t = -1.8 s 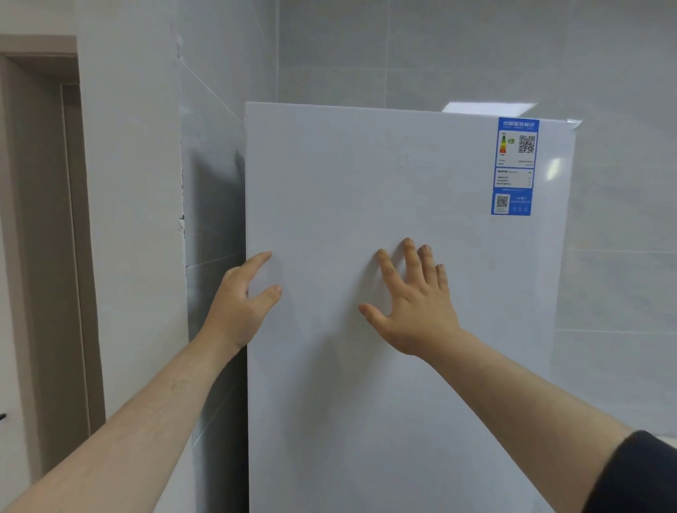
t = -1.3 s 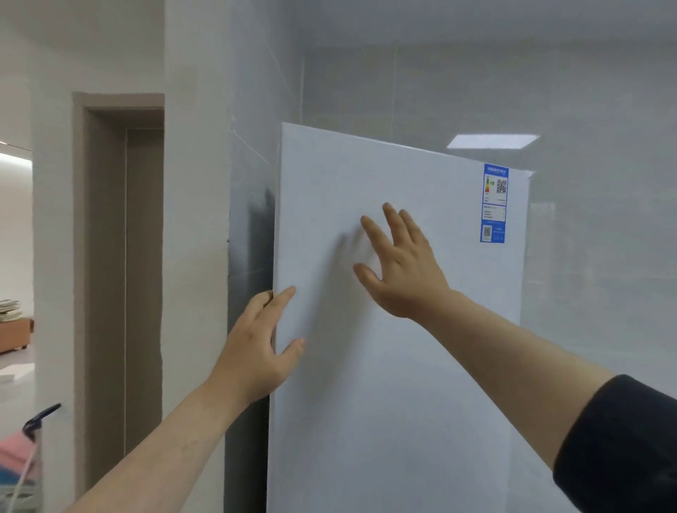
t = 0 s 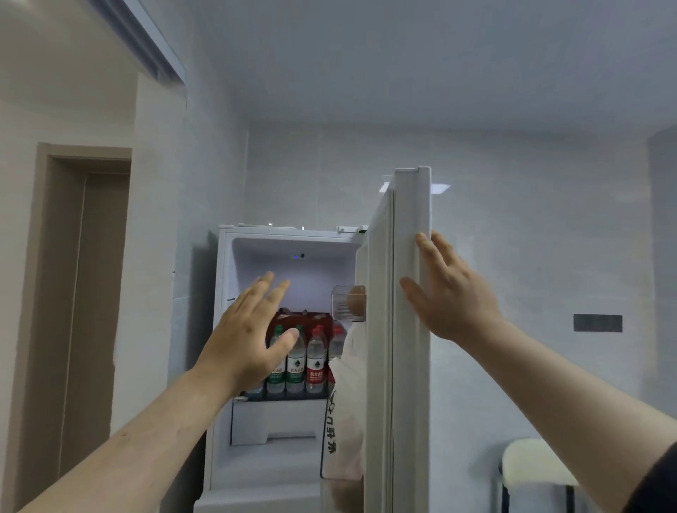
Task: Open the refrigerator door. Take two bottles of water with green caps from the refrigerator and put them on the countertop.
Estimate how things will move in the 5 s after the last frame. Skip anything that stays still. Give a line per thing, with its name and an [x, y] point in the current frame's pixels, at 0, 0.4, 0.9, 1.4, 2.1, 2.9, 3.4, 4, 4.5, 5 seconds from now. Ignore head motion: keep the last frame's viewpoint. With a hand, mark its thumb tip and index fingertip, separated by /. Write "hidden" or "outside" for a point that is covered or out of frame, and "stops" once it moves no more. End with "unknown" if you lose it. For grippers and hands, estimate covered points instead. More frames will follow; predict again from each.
white refrigerator door: [386, 354] [431, 365] [460, 363] [473, 365] stops
green-capped water bottle: [255, 385] [255, 385] [255, 385] [255, 385] [255, 385] [257, 330] [258, 334] [249, 323] [253, 338] [286, 369]
green-capped water bottle: [276, 368] [276, 368] [276, 368] [276, 368] [276, 368] [278, 361] [277, 361] [281, 353] [304, 366] [348, 398]
left hand: [294, 329]/[286, 277] [323, 301]/[313, 257] [308, 298]/[298, 257] [251, 304]/[240, 271] [255, 318]/[248, 306] [262, 345]/[256, 339] [265, 357]/[260, 350] [266, 344]/[260, 333] [279, 354]/[278, 338] [315, 383]/[315, 357]
right hand: [404, 278]/[420, 233] [480, 276]/[514, 237] [508, 287]/[545, 257] [326, 309]/[335, 280] [284, 327]/[295, 314] [274, 339]/[278, 331] [270, 350]/[277, 342] [275, 343]/[279, 334] [296, 352]/[300, 342] [331, 381]/[346, 364]

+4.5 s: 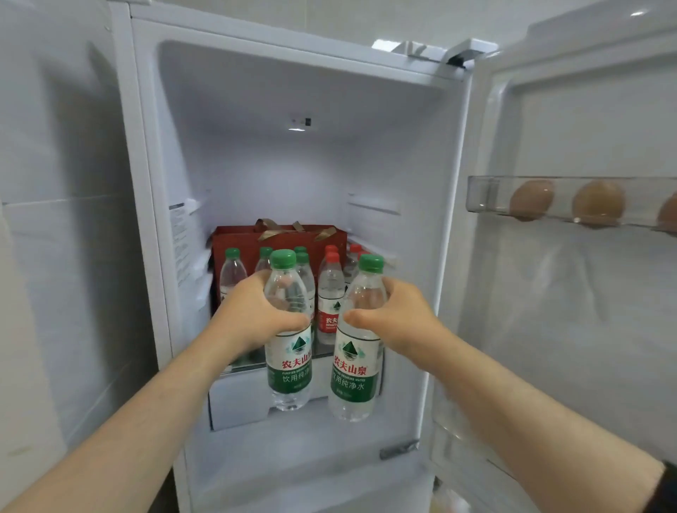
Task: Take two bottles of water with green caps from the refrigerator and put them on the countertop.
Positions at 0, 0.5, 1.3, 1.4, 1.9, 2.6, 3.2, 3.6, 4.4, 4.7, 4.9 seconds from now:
green-capped water bottle: [287, 331] [457, 458] hidden hidden hidden hidden hidden hidden hidden hidden hidden
green-capped water bottle: [359, 338] [619, 496] hidden hidden hidden hidden hidden hidden hidden hidden hidden
left hand: [310, 323]/[298, 288] [522, 467]/[488, 376] unknown
right hand: [346, 318]/[354, 298] [629, 492]/[604, 401] unknown

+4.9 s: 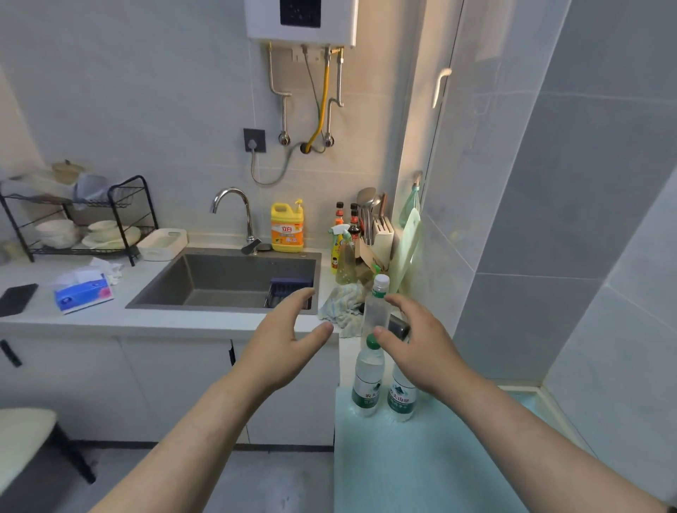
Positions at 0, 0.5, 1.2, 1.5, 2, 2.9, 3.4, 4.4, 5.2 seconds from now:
left hand: [327, 320]/[313, 283] outside/[100, 459] unknown
right hand: [375, 324]/[381, 291] outside/[239, 418] unknown

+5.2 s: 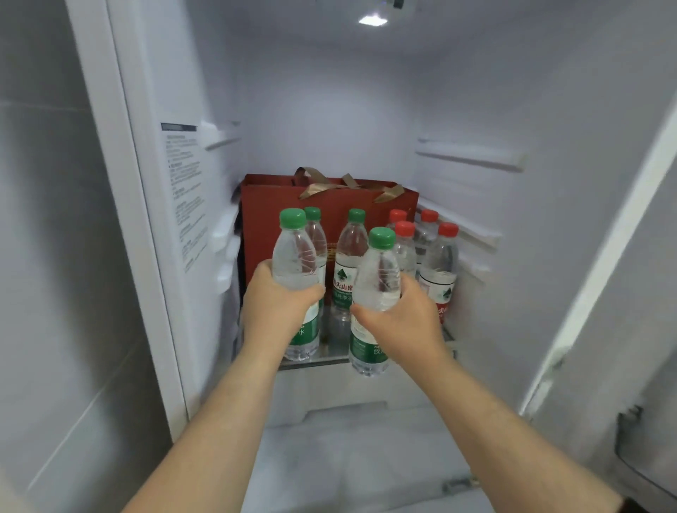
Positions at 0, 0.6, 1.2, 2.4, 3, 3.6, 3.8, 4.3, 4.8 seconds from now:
green-capped water bottle: [297, 286] [359, 457] outside hidden hidden hidden hidden hidden hidden
green-capped water bottle: [374, 303] [537, 492] hidden hidden hidden hidden hidden hidden hidden
left hand: [327, 286]/[299, 264] outside/[403, 455] unknown
right hand: [354, 304]/[373, 279] outside/[550, 453] unknown

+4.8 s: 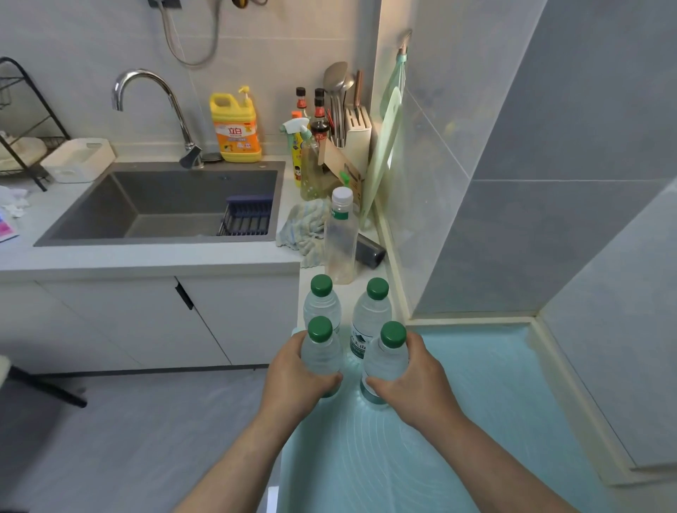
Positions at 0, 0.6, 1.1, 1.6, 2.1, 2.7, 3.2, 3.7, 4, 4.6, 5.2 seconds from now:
green-capped water bottle: [385, 364] [379, 371] [375, 392] [375, 392] hidden hidden hidden hidden hidden hidden hidden
left hand: [339, 377]/[326, 345] [342, 366]/[312, 314] [277, 309]/[247, 240] outside unknown
right hand: [366, 379]/[388, 342] [357, 347]/[387, 303] [324, 309]/[347, 258] [89, 452]/[130, 327] unknown

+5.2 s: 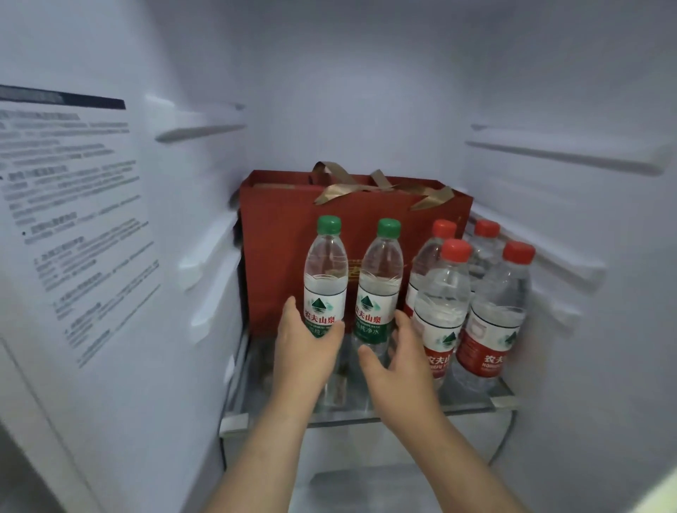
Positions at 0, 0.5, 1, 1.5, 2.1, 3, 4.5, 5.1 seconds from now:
green-capped water bottle: [325, 291] [304, 293] [277, 294] [288, 313] outside hidden hidden hidden
green-capped water bottle: [378, 291] [379, 293] [361, 290] [374, 321] [519, 504] hidden hidden hidden
left hand: [341, 320]/[292, 292] [326, 323]/[303, 304] [301, 322]/[276, 305] [313, 345]/[287, 327] outside unknown
right hand: [362, 348]/[370, 310] [356, 331]/[385, 305] [333, 322]/[362, 307] [346, 371]/[374, 338] outside unknown

